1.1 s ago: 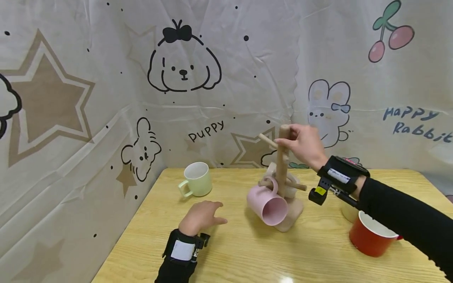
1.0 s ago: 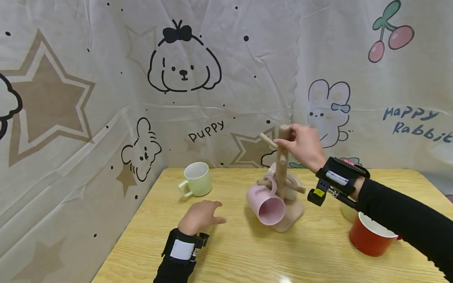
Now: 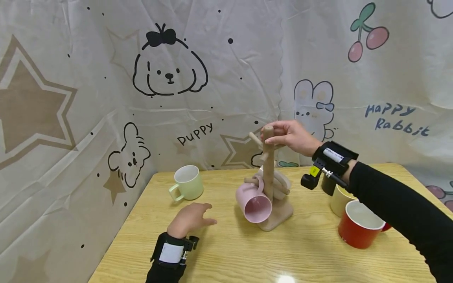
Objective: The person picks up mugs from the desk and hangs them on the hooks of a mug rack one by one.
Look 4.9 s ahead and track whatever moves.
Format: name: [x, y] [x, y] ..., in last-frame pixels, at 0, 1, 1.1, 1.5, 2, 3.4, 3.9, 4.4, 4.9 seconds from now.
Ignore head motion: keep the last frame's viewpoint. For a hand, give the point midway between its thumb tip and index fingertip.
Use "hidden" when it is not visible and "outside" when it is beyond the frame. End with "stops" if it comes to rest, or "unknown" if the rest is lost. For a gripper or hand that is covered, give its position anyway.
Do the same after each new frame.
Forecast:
light green ribbed mug: [188, 182] [188, 182] [188, 182] [188, 182] [189, 182] [204, 195] [260, 215] [292, 248] [296, 246]
left hand: [210, 212] [187, 199] [179, 190] [165, 183] [174, 187] [184, 195] [232, 208] [259, 228] [263, 227]
right hand: [258, 138] [269, 133] [280, 141] [333, 175] [331, 181] [317, 186] [317, 187] [319, 187] [293, 224]

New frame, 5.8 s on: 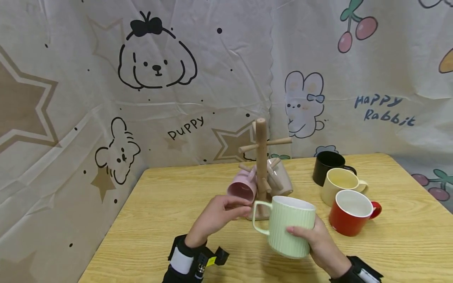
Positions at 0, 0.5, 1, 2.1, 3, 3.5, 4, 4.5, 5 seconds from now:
light green ribbed mug: [290, 226] [283, 209] [276, 208] [270, 205] [271, 206] [278, 205] stops
left hand: [245, 205] [214, 184] [206, 180] [207, 180] [206, 180] [203, 180] [205, 193] [211, 210] [211, 212]
right hand: [281, 213] [281, 199] [277, 198] [272, 199] [292, 194] [312, 189] [305, 216] [361, 191] [361, 202]

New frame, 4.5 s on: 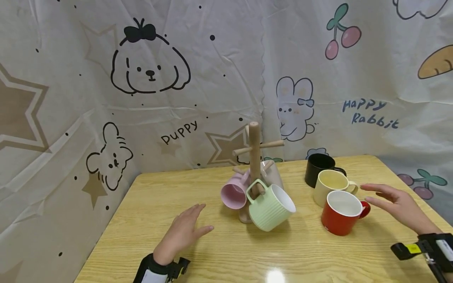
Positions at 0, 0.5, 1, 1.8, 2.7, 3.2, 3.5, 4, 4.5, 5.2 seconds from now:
red mug: [342, 213] [342, 213] [345, 212] [301, 224] [251, 223] [240, 223] [240, 223] [238, 214] [222, 170] [226, 168]
left hand: [206, 213] [206, 215] [206, 216] [209, 212] [214, 201] unknown
right hand: [351, 191] [351, 202] [355, 205] [315, 210] [269, 215] [256, 208] [255, 207] [282, 193] [297, 199] [297, 201]

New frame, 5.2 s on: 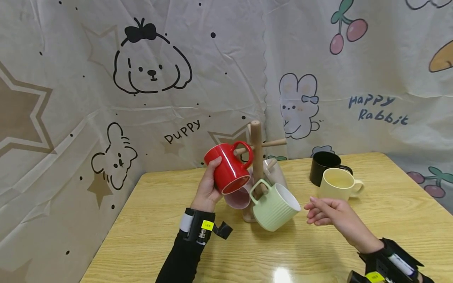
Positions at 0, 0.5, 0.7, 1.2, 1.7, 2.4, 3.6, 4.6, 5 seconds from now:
red mug: [228, 167] [233, 166] [234, 167] [238, 168] [239, 168] stops
left hand: [218, 156] [224, 155] [223, 157] [226, 160] [225, 159] [221, 159] [199, 208] [203, 212] [203, 213]
right hand: [301, 201] [299, 201] [299, 202] [298, 202] [296, 200] [293, 198] [297, 169] [245, 134] [245, 134]

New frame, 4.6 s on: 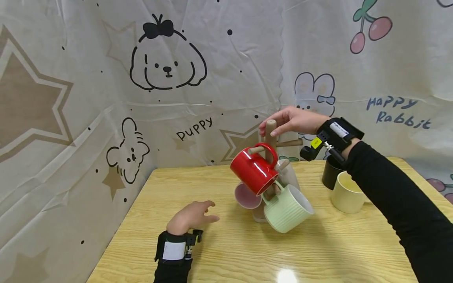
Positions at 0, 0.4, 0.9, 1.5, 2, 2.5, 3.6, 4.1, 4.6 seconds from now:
wooden mug rack: [270, 160] [271, 159] [273, 165] [279, 168] stops
light green ribbed mug: [287, 208] [287, 208] [282, 210] [271, 210] [260, 206] stops
red mug: [254, 170] [254, 170] [253, 167] [260, 158] stops
pale yellow mug: [348, 193] [348, 193] [348, 193] [348, 193] [348, 193] [348, 193] [348, 193] [354, 195] [357, 197]
right hand: [260, 134] [260, 134] [261, 130] [267, 126] [266, 124] [267, 122] [360, 184] [359, 188] [367, 190]

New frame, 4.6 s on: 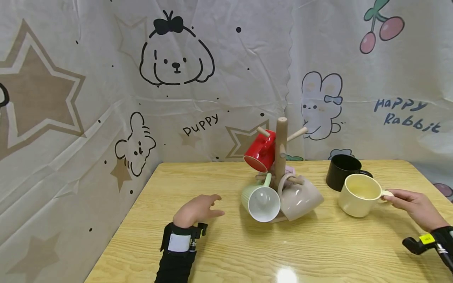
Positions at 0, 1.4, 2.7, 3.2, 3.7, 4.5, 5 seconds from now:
pale yellow mug: [360, 195] [304, 221] [283, 217] [290, 211] [267, 173] [272, 171] [278, 170]
left hand: [219, 204] [224, 198] [274, 200] [276, 193] [252, 163] [256, 161] [260, 163]
right hand: [372, 192] [311, 204] [293, 206] [313, 192] [329, 189] [321, 191] [319, 192]

